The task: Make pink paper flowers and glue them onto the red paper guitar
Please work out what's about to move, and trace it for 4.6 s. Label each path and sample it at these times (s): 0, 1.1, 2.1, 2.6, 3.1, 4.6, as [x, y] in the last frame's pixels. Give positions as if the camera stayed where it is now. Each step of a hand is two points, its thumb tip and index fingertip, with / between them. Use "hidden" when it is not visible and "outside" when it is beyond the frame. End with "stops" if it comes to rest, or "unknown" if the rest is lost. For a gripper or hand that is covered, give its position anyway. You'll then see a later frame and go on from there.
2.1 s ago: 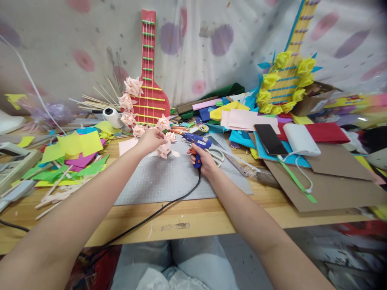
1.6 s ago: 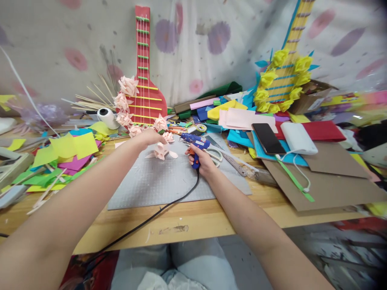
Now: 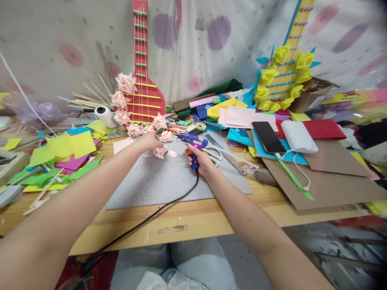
left hand: [162, 148]/[159, 144] [163, 151]/[159, 147] [163, 145]/[157, 145] [162, 159]/[154, 152] [144, 157]/[141, 155] [145, 160]/[135, 152]

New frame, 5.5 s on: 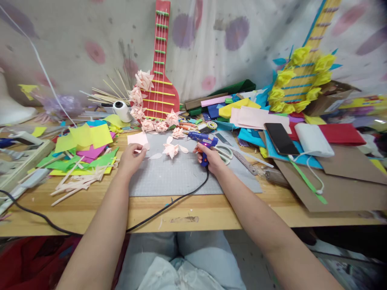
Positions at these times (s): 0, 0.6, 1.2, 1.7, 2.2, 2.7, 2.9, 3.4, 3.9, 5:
blue hot glue gun: [204, 143] [187, 150] [186, 151] [185, 151] [186, 151] [186, 151] [187, 150] [185, 151] stops
small pink paper leaf: [146, 147] [162, 150] stops
left hand: [146, 150]/[144, 151] [162, 152]/[159, 155] [162, 153]/[160, 155] [164, 154]/[161, 156] [164, 153]/[160, 155] [163, 152]/[160, 155] stops
right hand: [198, 143]/[196, 149] [182, 155]/[182, 156] [180, 156]/[180, 156] [180, 156]/[179, 156] [180, 156]/[180, 157] [180, 157]/[180, 157] [181, 156]/[180, 156] [180, 157]/[180, 158] [179, 158]/[180, 160] [178, 157]/[177, 157]

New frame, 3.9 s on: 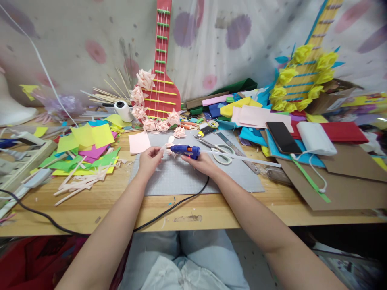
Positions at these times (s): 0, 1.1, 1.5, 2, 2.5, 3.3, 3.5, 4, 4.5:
blue hot glue gun: [186, 151] [186, 150] [184, 151] [194, 144] [205, 141] [209, 139] stops
left hand: [166, 150]/[164, 152] [164, 150]/[163, 152] [165, 149]/[163, 151] [164, 150]/[162, 152] [162, 148]/[156, 146] [165, 132]/[161, 134] [167, 136]/[163, 135] [167, 140]/[159, 139] [167, 142]/[159, 142]
right hand: [182, 158]/[182, 160] [181, 156]/[180, 156] [179, 157]/[179, 158] [189, 148]/[191, 156] [202, 140]/[199, 148] [207, 136]/[203, 145] stops

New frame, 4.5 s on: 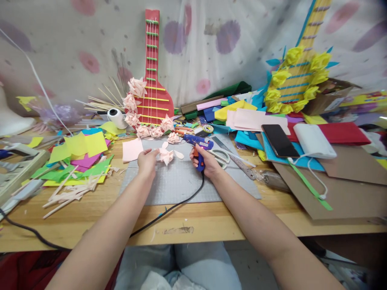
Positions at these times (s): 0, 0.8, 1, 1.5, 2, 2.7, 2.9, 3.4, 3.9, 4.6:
blue hot glue gun: [200, 145] [199, 145] [199, 145] [200, 145] [200, 145] [196, 147] [194, 147] [197, 164] [197, 162] [206, 143]
small pink paper leaf: [151, 163] [151, 163] hidden hidden hidden [152, 162] [142, 153] hidden hidden [191, 158]
left hand: [159, 149]/[152, 149] [154, 146]/[146, 145] [165, 151]/[155, 144] [167, 151]/[158, 146] [164, 147]/[159, 148] [153, 167]/[148, 162] [148, 148]/[143, 152] [208, 149]/[210, 148] [213, 149]/[213, 151] [192, 160]/[191, 161]
right hand: [196, 145]/[193, 152] [195, 144]/[192, 152] [195, 144]/[192, 152] [196, 144]/[193, 152] [196, 144]/[193, 152] [191, 149]/[188, 154] [190, 150]/[187, 156] [187, 154]/[186, 159] [188, 154]/[190, 159] [200, 141]/[198, 148]

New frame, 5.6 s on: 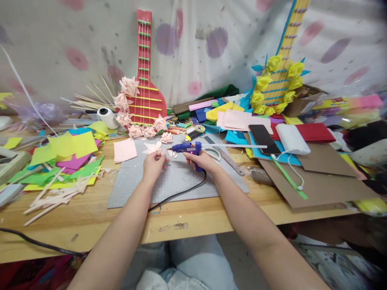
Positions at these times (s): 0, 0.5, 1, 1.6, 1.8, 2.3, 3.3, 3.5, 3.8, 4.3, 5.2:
blue hot glue gun: [188, 149] [188, 149] [187, 149] [187, 150] [190, 148] [197, 144] stops
pink paper flower: [153, 148] [153, 148] [153, 148] [153, 148] [153, 148] [153, 148] [153, 148] [153, 148] [161, 159] stops
small pink paper leaf: [167, 153] [167, 153] [167, 153] [166, 153] [166, 153] [140, 134] hidden hidden hidden hidden hidden
left hand: [166, 155]/[165, 156] [166, 154]/[165, 156] [167, 154]/[165, 156] [168, 156]/[166, 158] [169, 156]/[167, 158] [142, 135]/[139, 137] [144, 145]/[135, 149] [142, 145]/[136, 148] [153, 156]/[148, 158] [147, 161]/[143, 160] [148, 151]/[141, 151]
right hand: [183, 153]/[187, 159] [182, 153]/[188, 160] [182, 154]/[189, 160] [181, 153]/[187, 160] [185, 150]/[185, 157] [193, 141]/[190, 148] [192, 143]/[188, 150] stops

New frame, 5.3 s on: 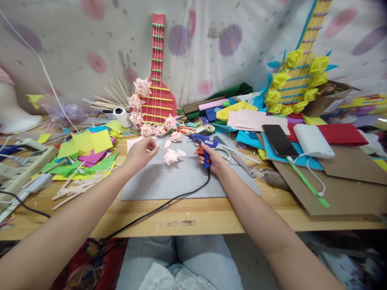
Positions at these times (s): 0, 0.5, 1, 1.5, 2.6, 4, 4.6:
left hand: [159, 148]/[154, 149] [162, 149]/[160, 149] [164, 148]/[158, 146] [168, 152]/[162, 146] [173, 152]/[163, 150] [168, 151]/[164, 154] [183, 153]/[181, 146]

